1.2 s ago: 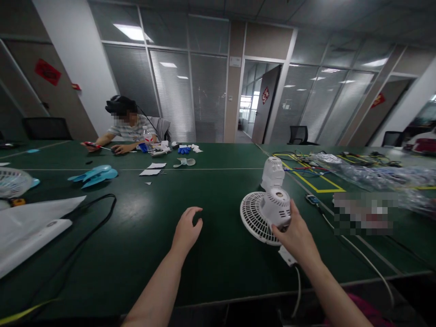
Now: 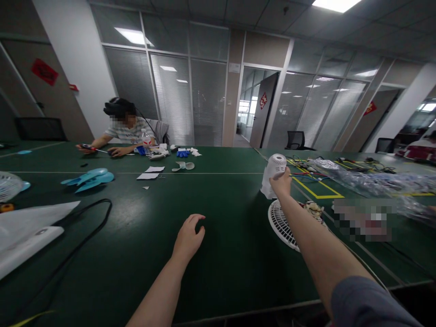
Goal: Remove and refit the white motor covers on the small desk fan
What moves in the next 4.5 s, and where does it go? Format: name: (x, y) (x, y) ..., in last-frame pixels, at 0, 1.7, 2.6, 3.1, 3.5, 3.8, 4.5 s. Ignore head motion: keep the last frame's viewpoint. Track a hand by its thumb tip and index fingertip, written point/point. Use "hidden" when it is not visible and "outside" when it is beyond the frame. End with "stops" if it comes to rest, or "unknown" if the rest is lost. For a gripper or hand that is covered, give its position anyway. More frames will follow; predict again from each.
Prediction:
small white desk fan with motor and cord: (290, 225) (283, 223) (221, 226) (221, 225) (221, 225) (216, 231) (217, 233)
white vented motor cover: (277, 166) (221, 165) (221, 165) (220, 164) (228, 176) (219, 209) (225, 214)
left hand: (202, 226)/(205, 217) (204, 228)/(208, 220) (217, 243)/(209, 210) (215, 242)/(210, 210) (216, 243)/(209, 211) (217, 244)/(209, 214) (217, 246)/(210, 210)
right hand: (271, 177)/(287, 168) (291, 229)/(294, 215) (230, 185)/(232, 179) (214, 172)/(229, 159) (224, 188)/(245, 166) (219, 225)/(230, 197) (220, 231)/(231, 205)

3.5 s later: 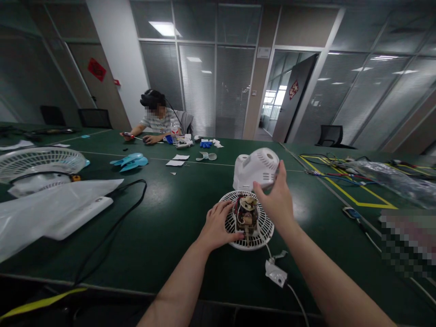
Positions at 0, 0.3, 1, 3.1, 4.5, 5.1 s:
small white desk fan with motor and cord: (246, 219) (240, 223) (241, 225) (341, 240) (342, 240) (253, 217)
white vented motor cover: (261, 169) (249, 203) (255, 209) (370, 232) (301, 187) (301, 187)
left hand: (241, 236)/(235, 202) (243, 237)/(235, 206) (243, 239)/(237, 202) (227, 216)/(232, 208) (227, 217)/(232, 209) (243, 236)/(239, 204)
right hand: (256, 182)/(282, 159) (248, 218)/(262, 192) (249, 225)/(262, 200) (364, 242)/(396, 228) (364, 241)/(366, 232) (253, 224)/(264, 205)

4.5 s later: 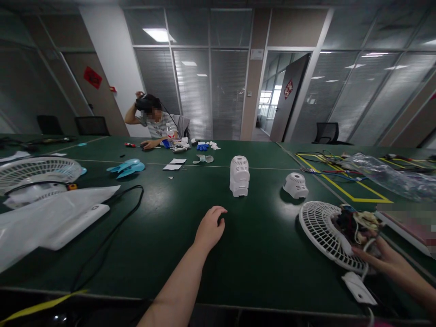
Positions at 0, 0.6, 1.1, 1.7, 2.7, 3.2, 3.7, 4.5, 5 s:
small white desk fan with motor and cord: (337, 236) (248, 218) (244, 217) (243, 217) (242, 219) (238, 222) stops
white vented motor cover: (239, 168) (239, 168) (238, 166) (238, 165) (249, 184) (246, 204) (246, 205) (246, 207) (246, 210)
left hand: (222, 219)/(228, 210) (239, 237)/(234, 205) (237, 231)/(231, 205) (236, 231)/(231, 204) (237, 232)/(231, 206) stops
right hand: (356, 237)/(359, 227) (247, 224)/(259, 205) (236, 170)/(250, 160) (234, 171)/(247, 159) (249, 195)/(264, 173) (241, 220)/(254, 195) (242, 223)/(254, 198) (244, 224)/(256, 198) (245, 229)/(256, 201)

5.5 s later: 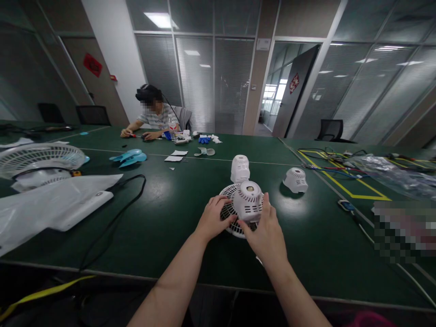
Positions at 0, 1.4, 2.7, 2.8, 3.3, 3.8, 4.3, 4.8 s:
small white desk fan with motor and cord: (238, 213) (323, 223) (284, 218) (266, 215) (243, 207) (242, 205) (242, 206) (236, 209)
white vented motor cover: (249, 200) (303, 163) (299, 174) stops
white vented motor cover: (240, 166) (240, 166) (240, 166) (240, 166) (240, 166) (240, 164) (261, 156) (244, 193)
left hand: (233, 215)/(232, 201) (226, 208)/(229, 202) (230, 213)/(233, 204) (234, 217)/(236, 202) (236, 220)/(230, 193) stops
right hand: (242, 218)/(266, 192) (303, 175)/(322, 162) (290, 228)/(294, 209) (276, 224)/(280, 205) (252, 177)/(255, 171) (238, 174)/(247, 166) (256, 171)/(268, 161) (242, 208)/(258, 184)

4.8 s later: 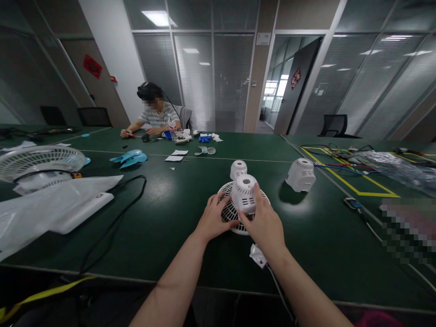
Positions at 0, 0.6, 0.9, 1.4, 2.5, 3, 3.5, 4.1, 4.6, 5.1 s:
small white desk fan with motor and cord: (238, 210) (241, 211) (240, 210) (255, 213) (330, 224) (330, 224) (294, 219) (245, 206) (244, 203) (242, 209)
white vented motor cover: (245, 193) (248, 197) (249, 196) (267, 199) (310, 159) (307, 164) stops
white vented motor cover: (238, 169) (238, 169) (238, 169) (238, 169) (238, 169) (238, 169) (238, 169) (238, 169) (240, 167) (250, 182)
left hand: (238, 222)/(233, 196) (237, 222)/(233, 196) (230, 212)/(233, 197) (224, 206)/(226, 197) (227, 210)/(230, 202) (226, 210)/(230, 202) (232, 215)/(234, 203) (237, 222)/(231, 194) stops
right hand: (243, 209)/(259, 183) (249, 227)/(267, 201) (245, 215)/(267, 189) (266, 216)/(287, 190) (308, 165)/(328, 155) (347, 196)/(360, 178) (309, 229)/(310, 212) (260, 185)/(255, 180) (239, 171)/(248, 166) (251, 192)/(267, 166)

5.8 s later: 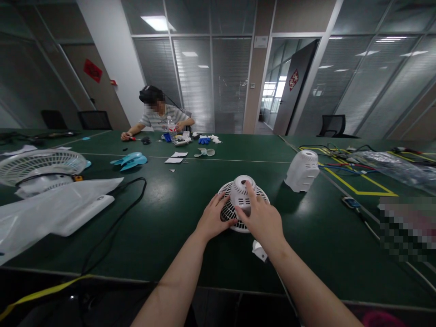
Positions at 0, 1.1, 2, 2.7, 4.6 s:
small white desk fan with motor and cord: (238, 209) (237, 208) (244, 210) (340, 225) (245, 211)
white vented motor cover: (243, 193) (245, 194) (254, 195) (367, 215) (316, 154)
left hand: (236, 221)/(230, 195) (235, 220)/(232, 196) (221, 206)/(223, 200) (224, 209)/(226, 201) (237, 221)/(233, 196)
right hand: (238, 205)/(248, 181) (239, 208)/(259, 184) (252, 212)/(270, 186) (355, 227)/(395, 210) (250, 222)/(255, 200)

